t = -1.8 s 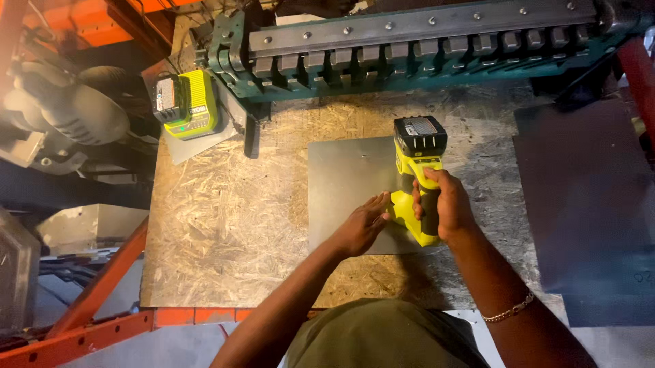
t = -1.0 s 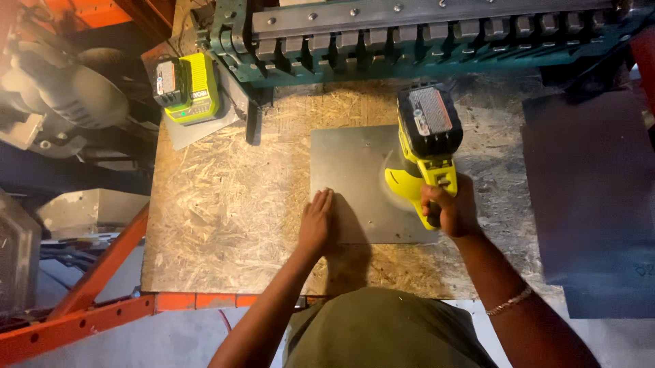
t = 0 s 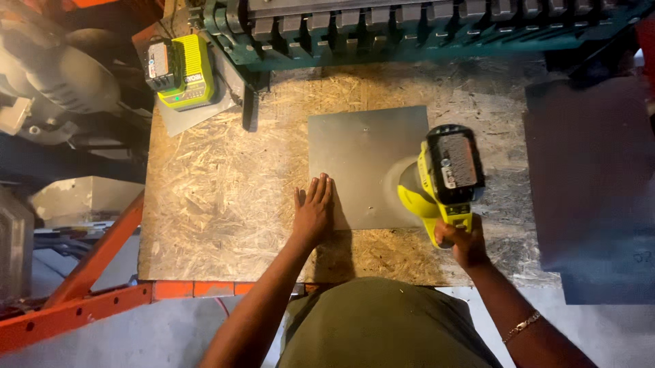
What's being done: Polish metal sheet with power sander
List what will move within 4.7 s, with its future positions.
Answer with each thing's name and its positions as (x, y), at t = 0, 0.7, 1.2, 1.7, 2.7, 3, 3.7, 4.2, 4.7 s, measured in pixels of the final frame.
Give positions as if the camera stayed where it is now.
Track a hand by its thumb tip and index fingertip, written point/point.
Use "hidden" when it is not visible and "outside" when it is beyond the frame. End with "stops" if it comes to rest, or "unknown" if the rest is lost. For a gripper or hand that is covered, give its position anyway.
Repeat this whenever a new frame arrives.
yellow-green cordless power sander: (442, 186) (423, 197) (445, 187) (426, 143) (416, 142) (429, 129) (401, 125) (414, 117) (409, 121)
left hand: (329, 207)/(330, 181) (341, 205)/(333, 179) (355, 210)/(332, 180) (353, 208)/(336, 179) (351, 204)/(340, 179) stops
right hand: (439, 222)/(446, 224) (420, 236)/(423, 245) (435, 219)/(438, 239) (418, 168)/(422, 183) (408, 164)/(406, 185) (415, 152)/(419, 165) (396, 152)/(404, 161) (410, 140)/(415, 153) (402, 143)/(409, 156)

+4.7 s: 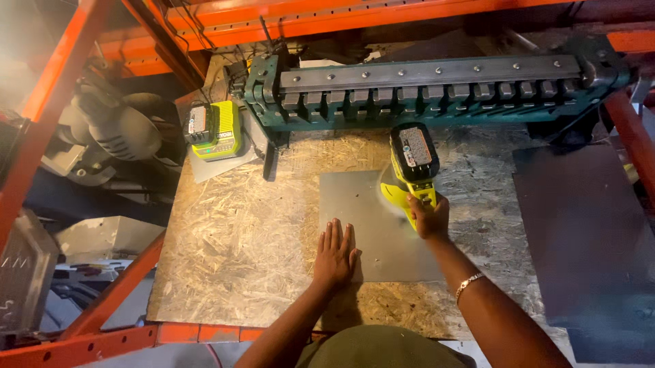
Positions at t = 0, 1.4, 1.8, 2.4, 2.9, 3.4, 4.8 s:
yellow-green cordless power sander: (411, 175) (420, 193) (454, 225) (418, 193) (421, 172) (407, 181) (418, 210)
right hand: (406, 193)/(412, 205) (413, 217)/(420, 230) (449, 249)/(453, 269) (413, 213)/(421, 231) (414, 191)/(419, 206) (397, 201)/(407, 224) (412, 236)/(421, 244)

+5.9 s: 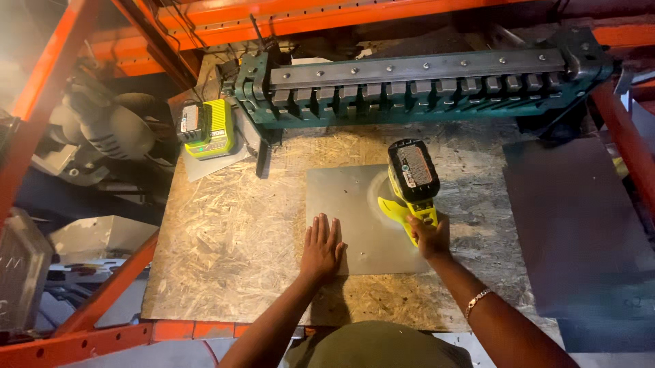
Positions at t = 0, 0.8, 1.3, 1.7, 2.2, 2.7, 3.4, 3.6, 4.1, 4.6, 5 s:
yellow-green cordless power sander: (410, 190) (398, 191) (388, 192) (392, 193) (389, 193) (403, 191) (390, 185) (385, 191) (379, 206) (421, 188) (401, 187)
right hand: (406, 214)/(415, 225) (397, 216)/(406, 224) (388, 217)/(397, 225) (389, 221)/(396, 228) (390, 217)/(398, 226) (399, 219)/(407, 227) (387, 209)/(393, 223) (389, 216)/(399, 224) (379, 236)/(389, 239) (408, 211)/(412, 230) (396, 212)/(400, 227)

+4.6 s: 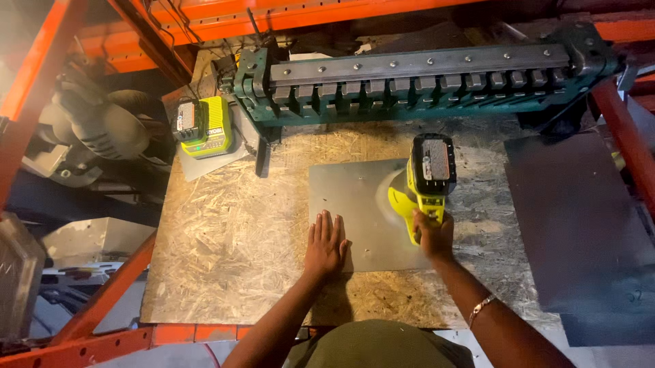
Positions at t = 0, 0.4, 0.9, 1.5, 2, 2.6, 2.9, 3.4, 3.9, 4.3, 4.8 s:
yellow-green cordless power sander: (426, 186) (405, 186) (416, 207) (410, 188) (415, 213) (396, 198) (384, 211) (387, 229) (414, 186) (394, 188) (413, 208)
left hand: (348, 241)/(338, 218) (347, 241)/(338, 217) (347, 241)/(337, 217) (347, 242)/(337, 217) (347, 241)/(336, 217) (347, 240)/(336, 217) (346, 240)/(336, 216) (342, 238)/(335, 216) (329, 244)/(331, 216) (332, 244)/(330, 216) (335, 243)/(329, 217)
right hand: (413, 210)/(417, 229) (400, 211)/(405, 226) (402, 236)/(410, 245) (404, 215)/(409, 226) (403, 242)/(410, 251) (395, 224)/(403, 234) (383, 243)/(394, 246) (395, 268)/(391, 265) (408, 211)/(415, 224) (394, 213)/(401, 224) (400, 240)/(408, 242)

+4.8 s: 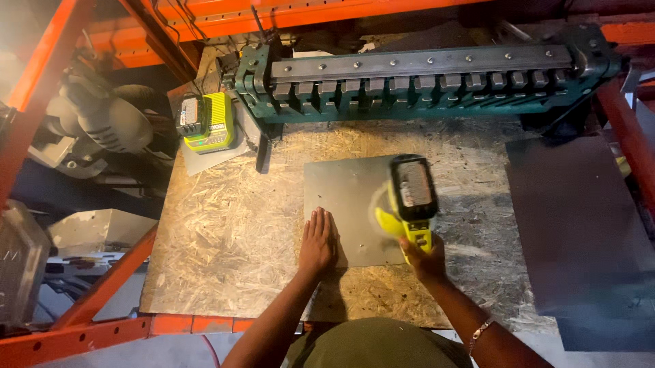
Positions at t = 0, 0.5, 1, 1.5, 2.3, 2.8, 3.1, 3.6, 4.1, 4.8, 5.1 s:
yellow-green cordless power sander: (409, 206) (421, 189) (389, 203) (422, 203) (375, 213) (388, 237) (416, 210) (395, 190) (428, 215) (395, 207) (394, 197)
right hand: (395, 238)/(403, 240) (403, 220)/(413, 222) (381, 246)/(391, 239) (401, 234)/(411, 236) (373, 256)/(381, 246) (389, 280)/(391, 271) (405, 248)/(411, 248) (388, 226)/(397, 226) (410, 255)/(419, 253) (390, 251)/(398, 241) (386, 242)/(395, 231)

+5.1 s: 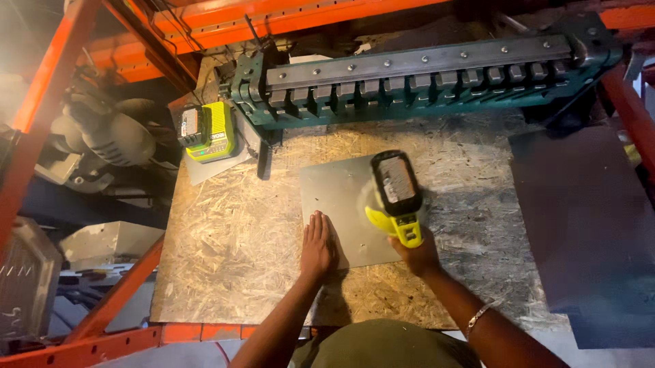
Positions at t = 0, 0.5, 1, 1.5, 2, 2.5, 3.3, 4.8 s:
yellow-green cordless power sander: (394, 199) (416, 200) (412, 235) (412, 222) (395, 242) (410, 205) (394, 200) (413, 172)
right hand: (387, 244)/(396, 233) (410, 240)/(420, 239) (408, 280)/(410, 276) (405, 263)/(408, 265) (397, 283)/(400, 279) (401, 241)/(410, 242) (380, 239)/(393, 227) (398, 203)/(408, 203)

